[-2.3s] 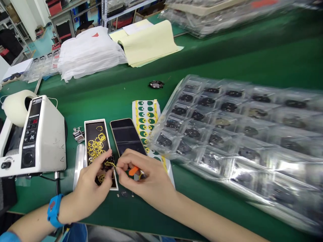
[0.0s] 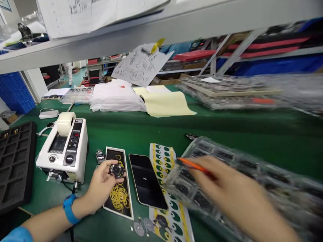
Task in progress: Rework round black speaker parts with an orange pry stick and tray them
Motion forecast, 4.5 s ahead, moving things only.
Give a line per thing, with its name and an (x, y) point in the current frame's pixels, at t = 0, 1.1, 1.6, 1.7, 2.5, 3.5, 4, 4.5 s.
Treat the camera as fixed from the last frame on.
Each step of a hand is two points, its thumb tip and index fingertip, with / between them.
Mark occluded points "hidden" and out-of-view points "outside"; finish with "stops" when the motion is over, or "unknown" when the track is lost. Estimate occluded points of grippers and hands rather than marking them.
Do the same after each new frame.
round black speaker housing: (117, 171) (126, 176) (126, 176) (125, 176) (123, 178) (124, 177) (126, 184) (124, 186)
orange pry stick: hidden (146, 178) (142, 178) (142, 178) (136, 178) (150, 203) (148, 199) (149, 199)
left hand: (123, 177)/(118, 164) (136, 185)/(128, 168) (135, 183)/(127, 170) (135, 183)/(127, 170) (129, 178)/(124, 174) (130, 182)/(119, 174) (131, 185)/(129, 180) (126, 187)/(129, 182)

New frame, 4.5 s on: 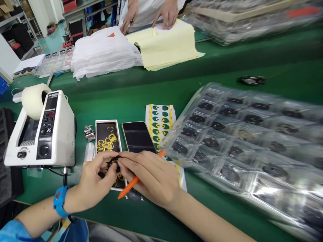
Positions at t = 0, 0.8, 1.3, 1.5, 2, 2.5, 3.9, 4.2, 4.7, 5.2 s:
round black speaker housing: (113, 164) (111, 161) (108, 162) (111, 157) (112, 157) (112, 155) (118, 166) (115, 169) (104, 204) (106, 202)
orange pry stick: (141, 175) (153, 167) (140, 180) (143, 166) (143, 166) (139, 167) (157, 157) (159, 162) (155, 217) (152, 210)
thin gray metal disc: hidden hidden hidden hidden hidden hidden hidden (116, 168) (103, 204) (105, 200)
left hand: (116, 164)/(120, 157) (119, 158)/(108, 157) (118, 163)/(109, 162) (122, 158)/(113, 162) (119, 155)/(110, 162) (118, 155)/(111, 155) (106, 165)/(111, 171) (118, 171)/(110, 163) (100, 210)/(102, 194) (109, 207)/(105, 193)
right hand: (122, 163)/(117, 163) (128, 152)/(125, 156) (120, 161)/(126, 176) (121, 153)/(133, 173) (119, 155)/(130, 172) (118, 155)/(128, 169) (126, 151)/(131, 172) (160, 159)/(137, 156) (143, 215)/(126, 211) (133, 213)/(127, 217)

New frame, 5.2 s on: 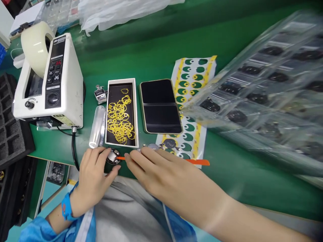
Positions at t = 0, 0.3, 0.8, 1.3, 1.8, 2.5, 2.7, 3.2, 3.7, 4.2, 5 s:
round black speaker housing: (113, 157) (112, 158) (113, 157) (112, 158) (112, 162) (115, 164) (114, 161) (125, 154) (126, 150) (128, 154) (127, 153)
orange pry stick: (163, 160) (163, 162) (158, 164) (132, 167) (140, 179) (151, 191) (161, 193) (164, 156) (170, 152) (160, 155) (147, 152)
thin gray metal disc: (112, 156) (112, 156) (112, 156) hidden hidden (120, 175) (123, 171) (134, 160) (138, 155) (129, 155) (127, 153)
left hand: (115, 161)/(112, 150) (114, 162)/(113, 152) (115, 162)/(114, 151) (111, 162)/(113, 156) (108, 166)/(111, 156) (110, 169)/(119, 155) (115, 167)/(120, 149) (135, 165)/(131, 160) (119, 154)/(120, 138) (121, 159)/(124, 142) (123, 155)/(125, 143)
right hand: (141, 163)/(133, 168) (138, 162)/(131, 164) (142, 163)/(128, 157) (124, 160)/(120, 154) (128, 173)/(116, 168) (138, 187)/(122, 181) (144, 173)/(137, 175) (141, 159)/(139, 163) (147, 151)/(144, 160) (138, 152)/(136, 159) (135, 149)/(132, 155)

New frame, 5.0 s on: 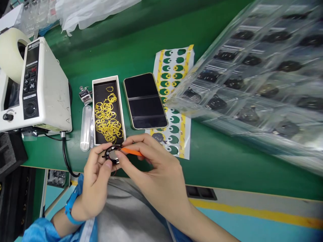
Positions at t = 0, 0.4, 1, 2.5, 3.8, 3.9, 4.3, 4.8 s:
round black speaker housing: (114, 155) (110, 153) (108, 153) (110, 154) (111, 159) (111, 159) (111, 159) (108, 159)
orange pry stick: (132, 152) (125, 151) (121, 153) (129, 149) (131, 158) (130, 158) (127, 157) (125, 158)
left hand: (109, 158)/(111, 145) (111, 155)/(109, 146) (111, 153)/(107, 147) (111, 151)/(107, 148) (109, 157)/(108, 168) (109, 157)/(108, 168) (108, 156)/(109, 168) (108, 155)/(103, 169)
right hand: (121, 150)/(118, 156) (119, 149)/(116, 155) (118, 150)/(114, 155) (118, 150)/(115, 154) (117, 157)/(108, 160) (116, 158)/(108, 161) (116, 157)/(111, 163) (114, 156)/(114, 167)

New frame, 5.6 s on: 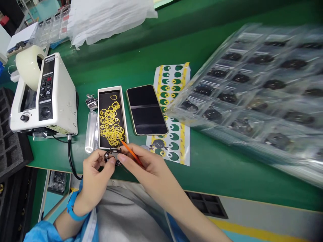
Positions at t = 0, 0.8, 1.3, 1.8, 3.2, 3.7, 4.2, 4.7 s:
round black speaker housing: (113, 157) (118, 166) (123, 185) (116, 151) (118, 133) (118, 132) (117, 131) (115, 132)
orange pry stick: (132, 153) (142, 167) (155, 198) (148, 149) (146, 137) (146, 135) (155, 130) (148, 137)
thin gray metal disc: (114, 157) hidden hidden (117, 150) hidden hidden hidden hidden
left hand: (117, 157)/(113, 162) (113, 165)/(118, 165) (108, 188)/(115, 201) (120, 150)/(112, 147) (121, 135)/(123, 131) (122, 134)/(122, 131) (128, 127)/(115, 129) (123, 131)/(116, 132)
right hand: (119, 154)/(119, 161) (125, 163)/(118, 167) (131, 178)/(119, 177) (128, 147)/(128, 156) (132, 134)/(122, 131) (127, 131)/(122, 129) (134, 121)/(127, 125) (126, 127)/(133, 142)

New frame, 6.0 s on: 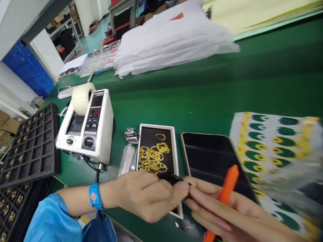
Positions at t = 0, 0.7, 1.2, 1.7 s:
round black speaker housing: (173, 180) (174, 182) (176, 183) (187, 183)
orange pry stick: hidden hidden (210, 191) (223, 183)
piece of clear tape: hidden (71, 165) (131, 171) (181, 181)
left hand: (175, 194)/(187, 189) (74, 162)/(79, 175) (126, 167)/(127, 188) (177, 181)/(155, 196)

